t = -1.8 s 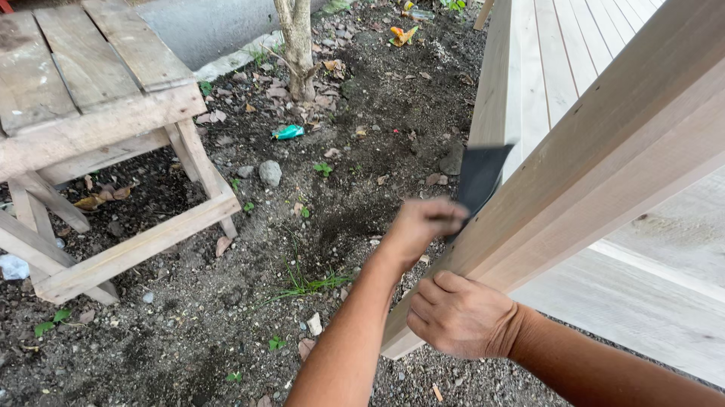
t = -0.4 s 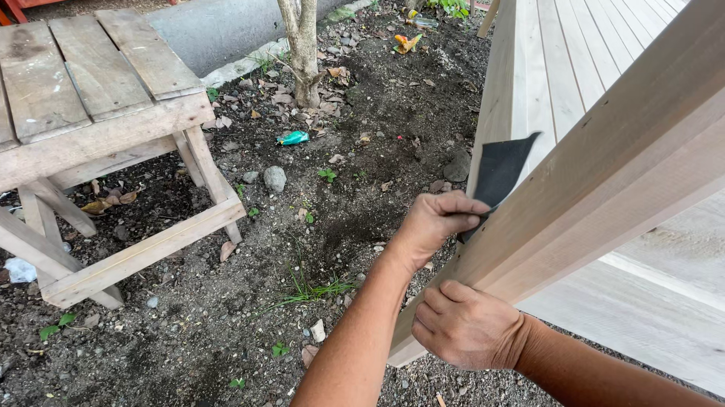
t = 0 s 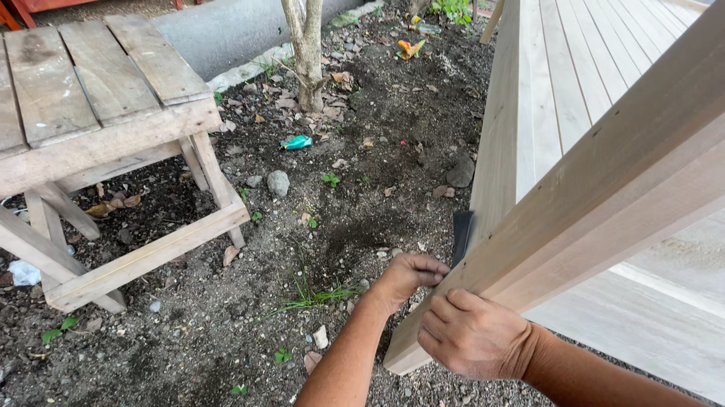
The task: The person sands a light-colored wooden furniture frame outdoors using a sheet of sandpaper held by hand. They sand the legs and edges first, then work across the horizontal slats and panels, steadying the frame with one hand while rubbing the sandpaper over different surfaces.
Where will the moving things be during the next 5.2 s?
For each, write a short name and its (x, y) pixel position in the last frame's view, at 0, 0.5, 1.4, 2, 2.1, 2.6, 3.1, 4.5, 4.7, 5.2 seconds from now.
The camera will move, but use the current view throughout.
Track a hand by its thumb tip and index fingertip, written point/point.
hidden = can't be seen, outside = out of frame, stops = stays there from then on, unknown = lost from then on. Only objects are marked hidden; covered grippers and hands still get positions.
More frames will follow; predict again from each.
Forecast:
dark gray sandpaper sheet: (460, 240) (433, 277) (448, 243) (457, 255) (419, 295) (411, 296) (391, 328) (399, 341) (395, 357) (446, 294)
left hand: (446, 278)/(452, 268) (433, 270)/(439, 266) (462, 230)/(465, 243) (463, 288)/(467, 290) (414, 299)/(439, 302) (420, 293)/(438, 302) (399, 311)/(405, 304) (402, 338)/(411, 324) (398, 345)/(400, 335) (488, 309)/(451, 274)
right hand: (441, 348)/(447, 335) (443, 350)/(447, 335) (442, 352)/(446, 335) (437, 355)/(410, 330) (436, 356)/(412, 329) (444, 316)/(437, 288) (448, 323)/(443, 306) (474, 303)/(491, 297) (475, 304)/(494, 300) (703, 243)/(721, 198)

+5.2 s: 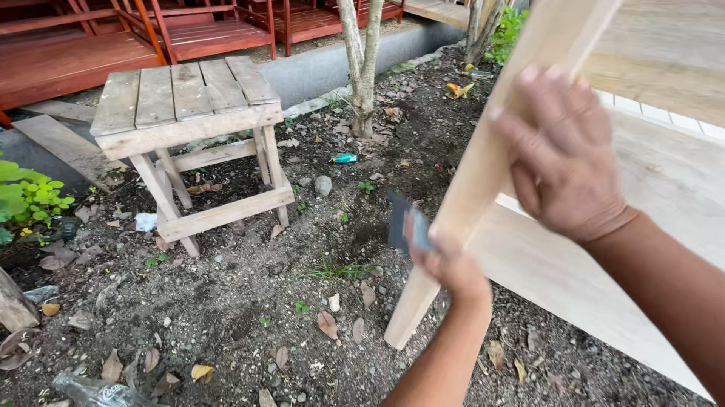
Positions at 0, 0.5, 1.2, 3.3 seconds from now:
dark gray sandpaper sheet: (406, 225) (472, 105) (528, 37) outside
left hand: (431, 233)/(414, 216) (491, 177)/(480, 136) (582, 81)/(572, 15) outside
right hand: (516, 153)/(495, 114) (589, 110)/(614, 32) outside outside

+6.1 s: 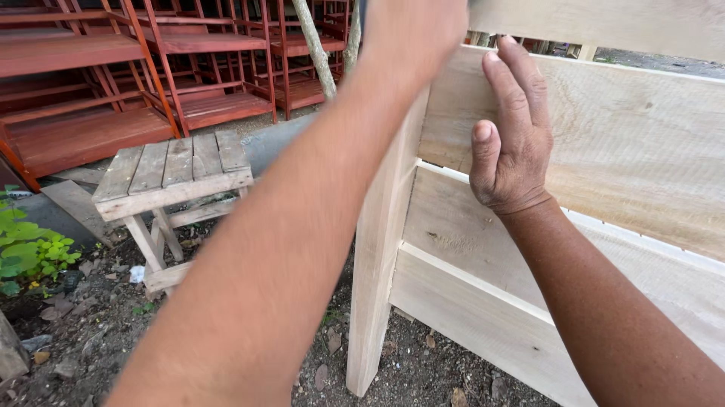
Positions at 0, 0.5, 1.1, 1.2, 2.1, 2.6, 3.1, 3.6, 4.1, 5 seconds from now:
dark gray sandpaper sheet: (362, 14) (393, 171) (363, 231) (363, 246) (362, 283) (359, 311) (351, 325) (400, 360) (403, 341) (384, 359)
left hand: (445, 11)/(441, 13) (411, 212)/(427, 165) (414, 237)/(370, 218) (417, 251)/(371, 235) (401, 281)/(360, 271) (391, 313)/(357, 305) (373, 324)/(344, 313) (384, 375)/(393, 363) (389, 303)/(350, 278) (390, 301)/(359, 276)
right hand: (484, 119)/(492, 56) (470, 117)/(464, 80) (424, 259)/(410, 230) (425, 253)/(411, 229) (404, 266)/(394, 243) (398, 265)/(391, 245) (400, 269)/(394, 250) (424, 352)/(418, 346) (389, 347)/(388, 331) (375, 358)/(360, 358)

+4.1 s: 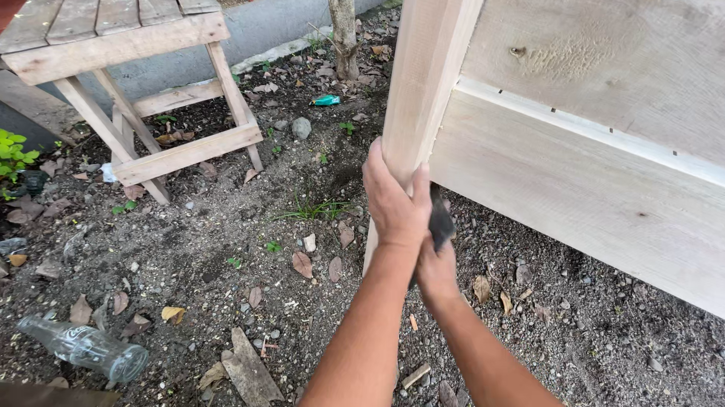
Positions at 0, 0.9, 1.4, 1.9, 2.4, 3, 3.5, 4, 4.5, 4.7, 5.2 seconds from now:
dark gray sandpaper sheet: (439, 224) (410, 247) (414, 236) (419, 225) (428, 209) (429, 205) (420, 230) (415, 241) (416, 245) (416, 244) (407, 260)
left hand: (434, 168)/(379, 139) (430, 171)/(388, 140) (430, 170)/(388, 141) (431, 170)/(387, 142) (430, 170)/(386, 144) (429, 169)/(386, 145) (429, 170)/(386, 142) (431, 170)/(388, 142) (424, 185)/(385, 154) stops
right hand: (424, 230)/(419, 215) (401, 246)/(382, 248) (405, 233)/(388, 232) (408, 213)/(399, 206) (421, 206)/(404, 200) (419, 197)/(402, 197) (408, 226)/(394, 223) (404, 233)/(389, 233) (405, 240)/(391, 243) (403, 240)/(388, 243) (400, 250)/(386, 255)

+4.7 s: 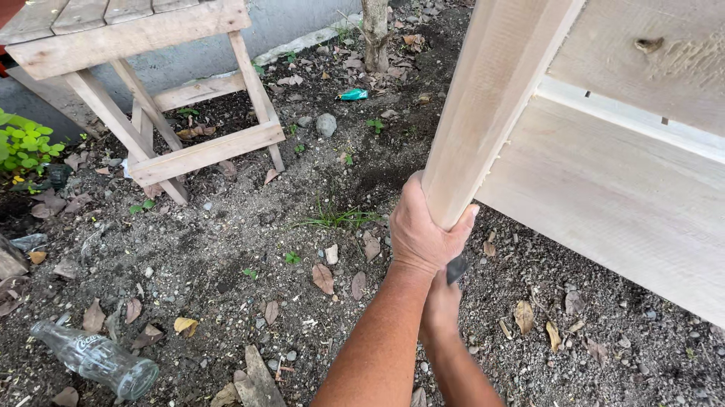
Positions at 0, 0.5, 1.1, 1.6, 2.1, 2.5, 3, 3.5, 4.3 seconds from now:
dark gray sandpaper sheet: (454, 269) (444, 286) (451, 269) (451, 271) (444, 282) (445, 281) (440, 292) (450, 270) (463, 252)
right hand: (440, 264)/(422, 264) (435, 275)/(418, 277) (432, 260)/(417, 266) (421, 264)/(407, 267) (424, 269)/(412, 274) (419, 271)/(409, 273) (418, 286)/(403, 288) (428, 268)/(412, 275) (446, 245)/(430, 246)

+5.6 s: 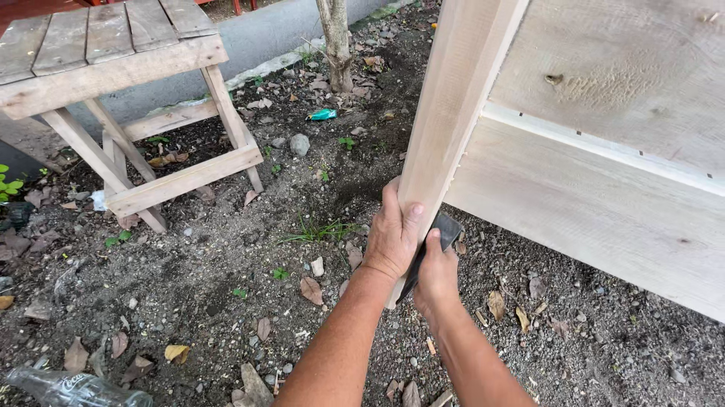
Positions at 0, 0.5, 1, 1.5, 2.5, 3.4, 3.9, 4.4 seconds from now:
dark gray sandpaper sheet: (437, 240) (432, 252) (432, 263) (421, 273) (419, 275) (426, 268) stops
left hand: (418, 201)/(402, 178) (419, 201)/(404, 185) (456, 191)/(411, 140) (448, 197)/(408, 152) (448, 203)/(405, 155) stops
right hand: (434, 234)/(416, 229) (431, 241)/(415, 232) (423, 262)/(409, 253) (412, 274)/(397, 268) (430, 254)/(414, 257) (420, 264)/(401, 259) (427, 254)/(406, 254) (427, 256)/(409, 249)

